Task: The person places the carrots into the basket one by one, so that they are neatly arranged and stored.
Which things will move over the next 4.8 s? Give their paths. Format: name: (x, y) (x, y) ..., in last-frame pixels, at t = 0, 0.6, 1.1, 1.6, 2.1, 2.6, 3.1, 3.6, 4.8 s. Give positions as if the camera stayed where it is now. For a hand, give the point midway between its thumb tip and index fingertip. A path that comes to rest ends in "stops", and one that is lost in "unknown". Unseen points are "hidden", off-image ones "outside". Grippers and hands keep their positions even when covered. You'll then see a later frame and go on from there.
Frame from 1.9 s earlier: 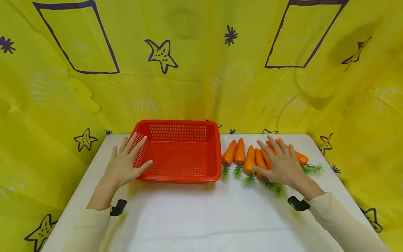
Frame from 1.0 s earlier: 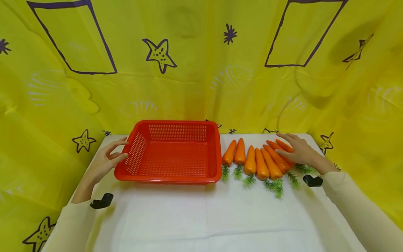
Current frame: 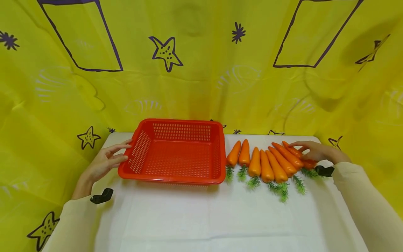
orange toy carrot: (300, 154) (301, 155) (304, 153) (305, 143) (295, 139) (268, 134) (216, 131) (173, 141) (149, 155)
right hand: (298, 153) (298, 153) (301, 151) (304, 139) (296, 132) (267, 127) (216, 124) (173, 137) (152, 150)

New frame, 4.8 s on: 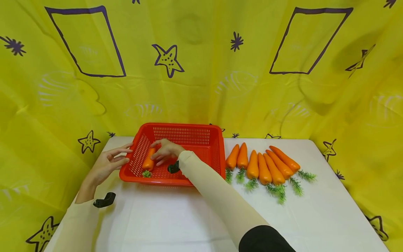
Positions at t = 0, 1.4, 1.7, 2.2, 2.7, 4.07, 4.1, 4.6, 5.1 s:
orange toy carrot: (286, 158) (286, 158) (286, 158) (286, 158) (286, 158) (285, 157) (285, 157) (286, 156) (290, 145)
right hand: (152, 153) (185, 140) (213, 136) (259, 135) (280, 137) (287, 156) (287, 156) (288, 154) (294, 142)

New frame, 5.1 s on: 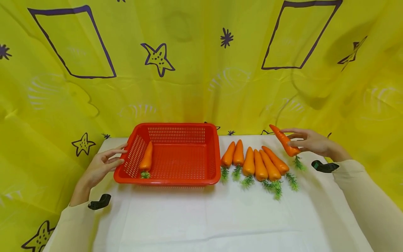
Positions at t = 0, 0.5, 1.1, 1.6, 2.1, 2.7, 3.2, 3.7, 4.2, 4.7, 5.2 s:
orange toy carrot: (285, 141) (281, 136) (246, 126) (203, 131) (175, 145) (161, 157) (156, 159) stops
right hand: (288, 138) (285, 133) (249, 124) (203, 127) (173, 142) (158, 153) (153, 155) (153, 155) (153, 155) (157, 150) (172, 143)

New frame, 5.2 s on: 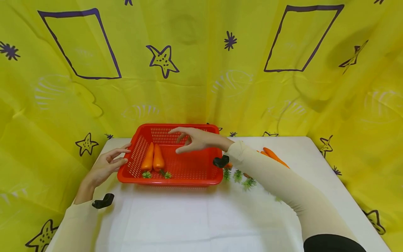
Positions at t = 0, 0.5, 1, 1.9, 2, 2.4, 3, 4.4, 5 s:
orange toy carrot: (273, 155) (273, 155) (273, 155) (273, 155) (273, 155) (273, 155) (273, 155) (278, 161) (282, 157)
right hand: (175, 143) (209, 135) (248, 140) (280, 146) (280, 146) (281, 149) (279, 157) (275, 157) (279, 152)

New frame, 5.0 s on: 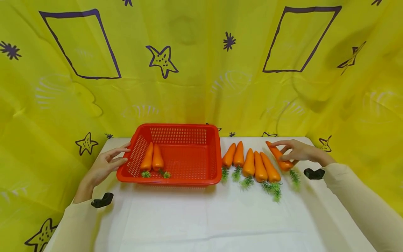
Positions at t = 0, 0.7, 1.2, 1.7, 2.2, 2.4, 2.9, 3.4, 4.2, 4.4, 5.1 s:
orange toy carrot: (280, 157) (285, 133) (279, 127) (277, 128) (265, 125) (254, 124) (229, 125) (201, 133) (176, 149) (173, 152) (167, 158)
right hand: (278, 152) (288, 129) (283, 123) (280, 124) (268, 122) (257, 120) (229, 121) (200, 129) (174, 144) (171, 148) (164, 154)

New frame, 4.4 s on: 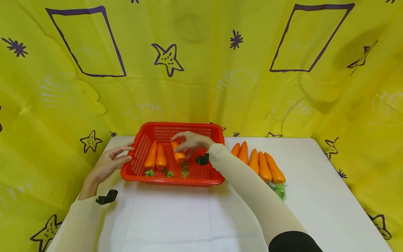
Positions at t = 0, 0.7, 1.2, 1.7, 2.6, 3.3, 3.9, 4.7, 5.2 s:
orange toy carrot: (178, 151) (171, 157) stops
right hand: (175, 147) (168, 154) (168, 154) (167, 154) (182, 145) (211, 142) (246, 141) (269, 142) (276, 148)

